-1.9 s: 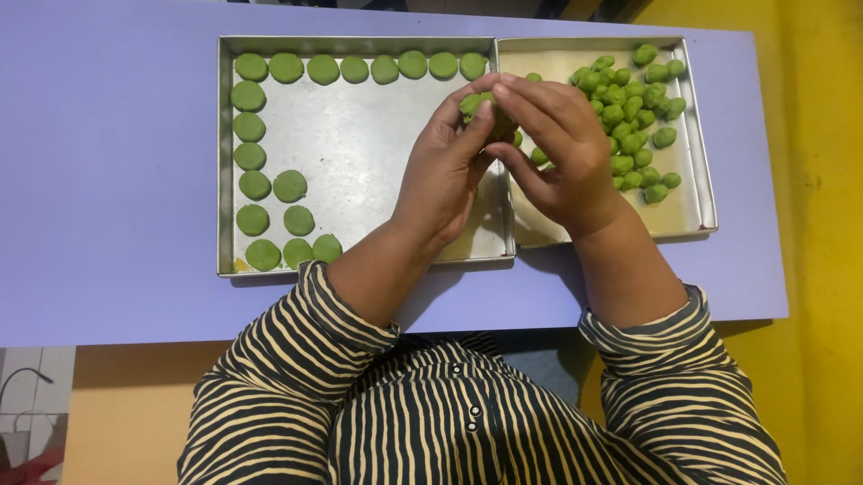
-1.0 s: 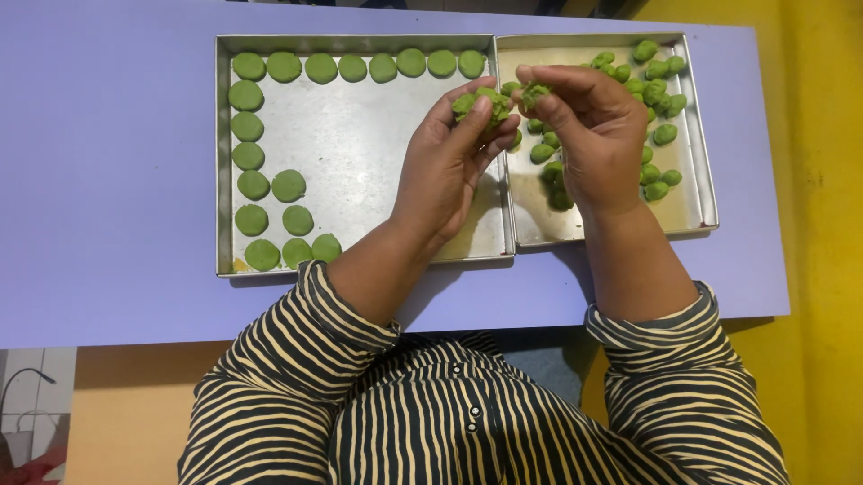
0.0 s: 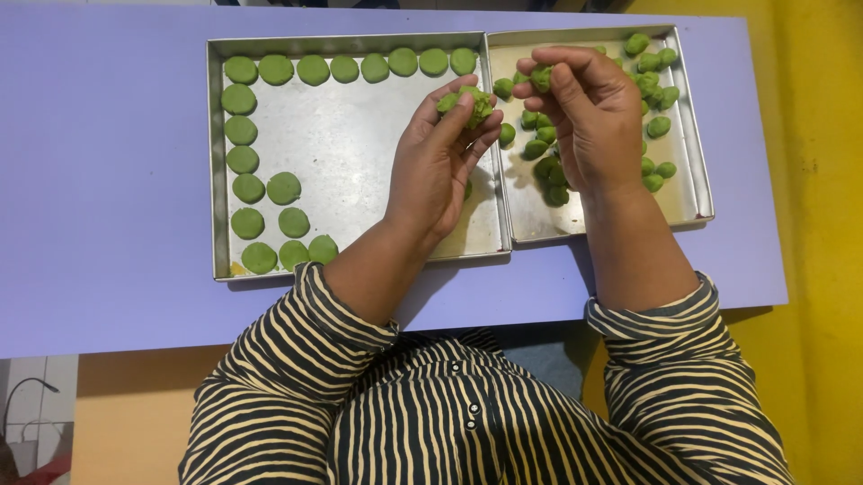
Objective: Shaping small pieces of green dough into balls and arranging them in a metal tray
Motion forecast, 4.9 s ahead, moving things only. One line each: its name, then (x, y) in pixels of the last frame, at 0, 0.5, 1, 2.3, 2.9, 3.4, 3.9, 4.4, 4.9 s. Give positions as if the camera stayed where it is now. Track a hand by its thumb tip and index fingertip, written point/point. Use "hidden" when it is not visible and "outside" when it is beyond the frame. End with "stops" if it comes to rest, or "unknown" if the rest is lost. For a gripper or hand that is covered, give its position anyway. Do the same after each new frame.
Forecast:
green dough lump: (467, 105) (468, 104) (474, 109) (480, 117) (472, 117) (471, 115) (470, 112) (468, 112) (479, 112)
small green dough ball: hidden hidden hidden (513, 97) (514, 116) (519, 99) (545, 80) (594, 49) (576, 52)
left hand: (467, 101)/(472, 80) (455, 97)/(468, 77) (485, 115)/(486, 88) (481, 107)/(488, 91) (494, 121)/(489, 96) (489, 117)/(482, 94) (482, 115)/(478, 91) (481, 113)/(476, 90) (470, 111)/(483, 88)
right hand: (554, 67)/(538, 57) (564, 59)/(545, 50) (483, 135)/(480, 95) (505, 119)/(516, 82) (498, 127)/(499, 106) (526, 101)/(516, 75) (560, 65)/(539, 61) (598, 42)/(594, 28) (581, 43)/(575, 25)

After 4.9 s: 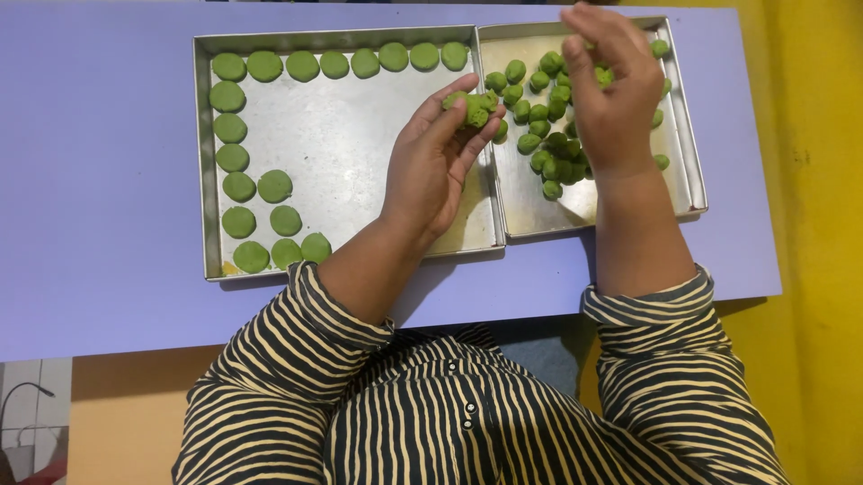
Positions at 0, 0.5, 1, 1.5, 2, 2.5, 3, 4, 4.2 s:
small green dough ball: (566, 44) (547, 48) stops
left hand: (461, 105)/(474, 83) (478, 104)/(480, 81) (488, 110)/(488, 90) (480, 107)/(483, 87) (480, 106)/(481, 85) (485, 114)/(489, 95) (477, 110)/(479, 86) (471, 109)/(474, 89) (468, 107)/(474, 87)
right hand: (571, 35)/(566, 17) (487, 109)/(485, 84) (490, 116)/(491, 95) (513, 100)/(515, 65) (497, 108)/(491, 92) (493, 115)/(491, 109) (521, 86)/(506, 74) (537, 75)/(507, 66) (496, 117)/(502, 59)

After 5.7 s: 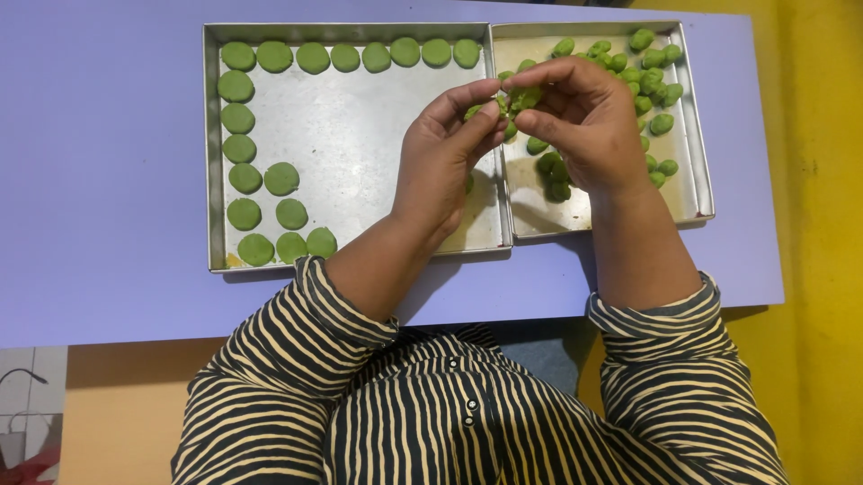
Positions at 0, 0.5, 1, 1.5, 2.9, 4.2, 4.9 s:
green dough lump: (481, 112) (482, 116) (477, 111) (468, 105) (478, 124) (432, 101) (406, 96)
small green dough ball: (526, 97) (571, 68) (615, 40) (617, 41) hidden hidden hidden
left hand: (496, 112)/(495, 87) (500, 114)/(489, 94) (489, 110)/(490, 82) (471, 98)/(483, 81) (507, 119)/(510, 98) (417, 82)/(441, 61) (392, 73)/(409, 47)
right hand: (519, 120)/(524, 84) (519, 110)/(516, 101) (632, 22)/(626, 6) (632, 21)/(613, 21) (511, 119)/(507, 96) (563, 63)/(568, 19) (460, 182)/(441, 161)

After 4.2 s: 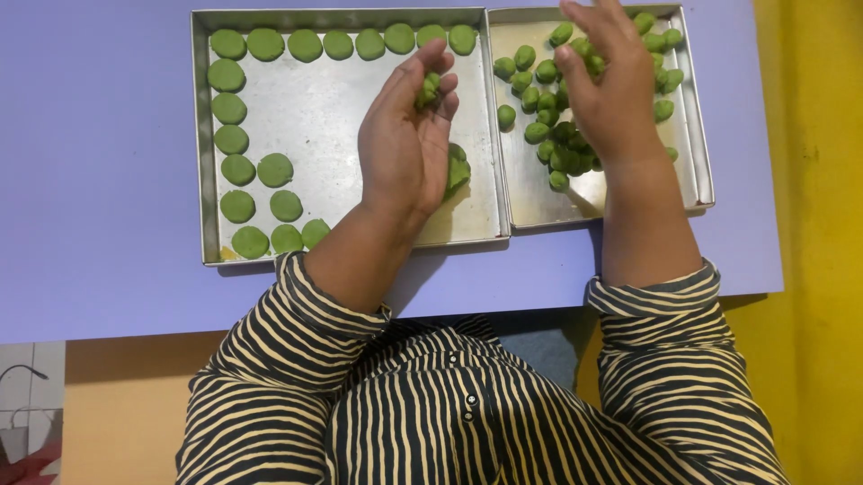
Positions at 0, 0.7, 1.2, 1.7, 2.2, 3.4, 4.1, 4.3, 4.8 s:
green dough lump: (427, 90) (400, 84) (414, 90) (456, 112) (488, 112) (483, 96) stops
rough green dough chunk: (456, 167) (448, 167) (464, 149) (492, 104) hidden hidden hidden hidden hidden
small green dough ball: hidden hidden hidden hidden hidden hidden (530, 78) (542, 69) (572, 45)
left hand: (412, 71)/(436, 48) (385, 61)/(402, 34) (401, 62)/(421, 44) (443, 79)/(471, 70) (481, 93)/(500, 81) (475, 87)/(480, 73) (471, 85)/(477, 71) (471, 84)/(476, 73) (461, 87)/(478, 73)
right hand: (561, 49)/(566, 3) (457, 173)/(438, 151) (487, 163)/(440, 154) (491, 109)/(495, 77) (505, 100)/(493, 89) (518, 87)/(515, 69) (538, 70)/(528, 54) (526, 88)/(535, 59) (586, 31)/(569, 23)

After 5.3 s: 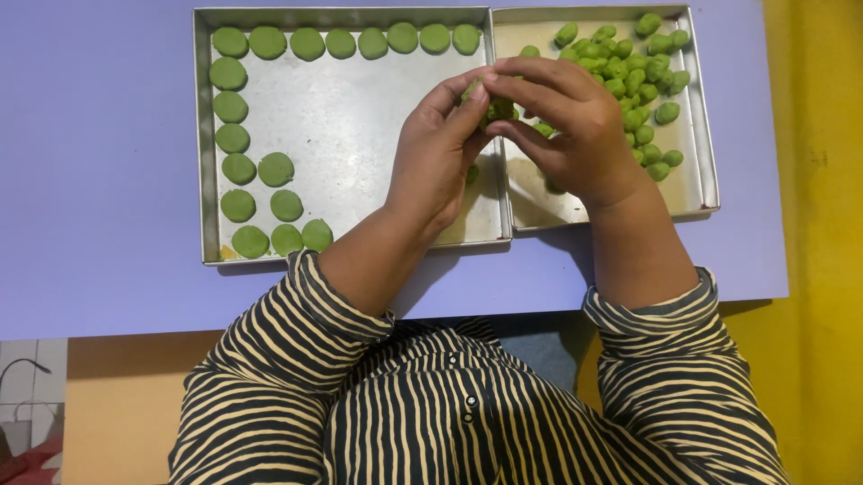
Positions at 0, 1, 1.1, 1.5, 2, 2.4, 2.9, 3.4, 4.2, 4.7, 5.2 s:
small green dough ball: hidden (525, 78) (524, 76) (525, 79) (525, 82) (538, 80) (567, 57) (626, 19) hidden hidden hidden
left hand: (482, 93)/(490, 72) (479, 87)/(484, 72) (487, 91)/(489, 73) (500, 100)/(506, 85) (492, 94)/(499, 78) (491, 94)/(498, 77) (475, 91)/(484, 75) (466, 89)/(481, 67) (495, 99)/(497, 74) (502, 105)/(508, 86) (499, 100)/(502, 74)
right hand: (487, 120)/(487, 80) (541, 71)/(522, 51) (536, 75)/(522, 53) (502, 100)/(506, 88) (545, 66)/(525, 62) (546, 61)/(530, 58) (573, 44)/(561, 35) (631, 15)/(643, 6) (491, 130)/(493, 74) (509, 105)/(509, 92) (530, 90)/(525, 62)

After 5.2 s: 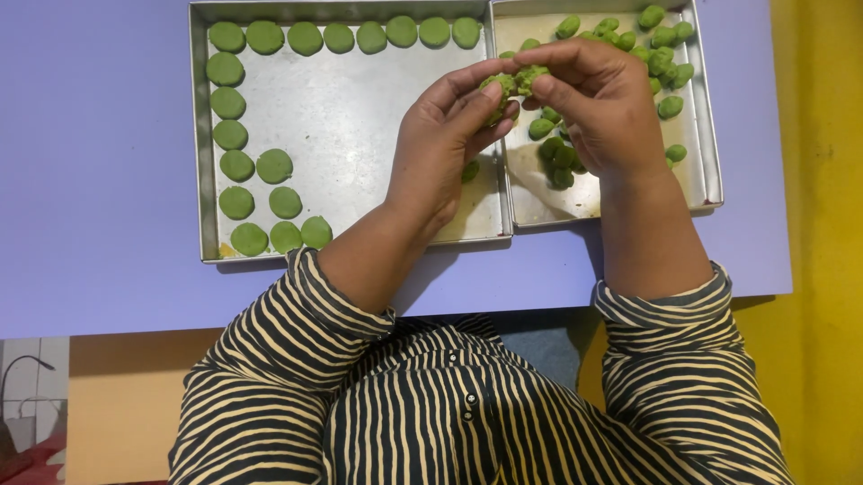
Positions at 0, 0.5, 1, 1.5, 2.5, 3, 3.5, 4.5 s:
green dough lump: (498, 94) (491, 93) (492, 91) (494, 85) (520, 103) (503, 98) (496, 90) (509, 93)
small green dough ball: (531, 79) (544, 68) (556, 60) (577, 36) hidden hidden hidden hidden
left hand: (500, 94)/(503, 67) (494, 91)/(497, 69) (490, 88)/(494, 67) (485, 89)/(493, 59) (506, 99)/(511, 87) (499, 93)/(499, 73) (490, 89)/(491, 68) (503, 96)/(504, 82)
right hand: (532, 84)/(526, 55) (552, 57)/(548, 46) (568, 46)/(560, 28) (578, 31)/(581, 8) (511, 103)/(512, 86) (543, 82)/(533, 51) (518, 104)/(520, 55) (532, 91)/(533, 54)

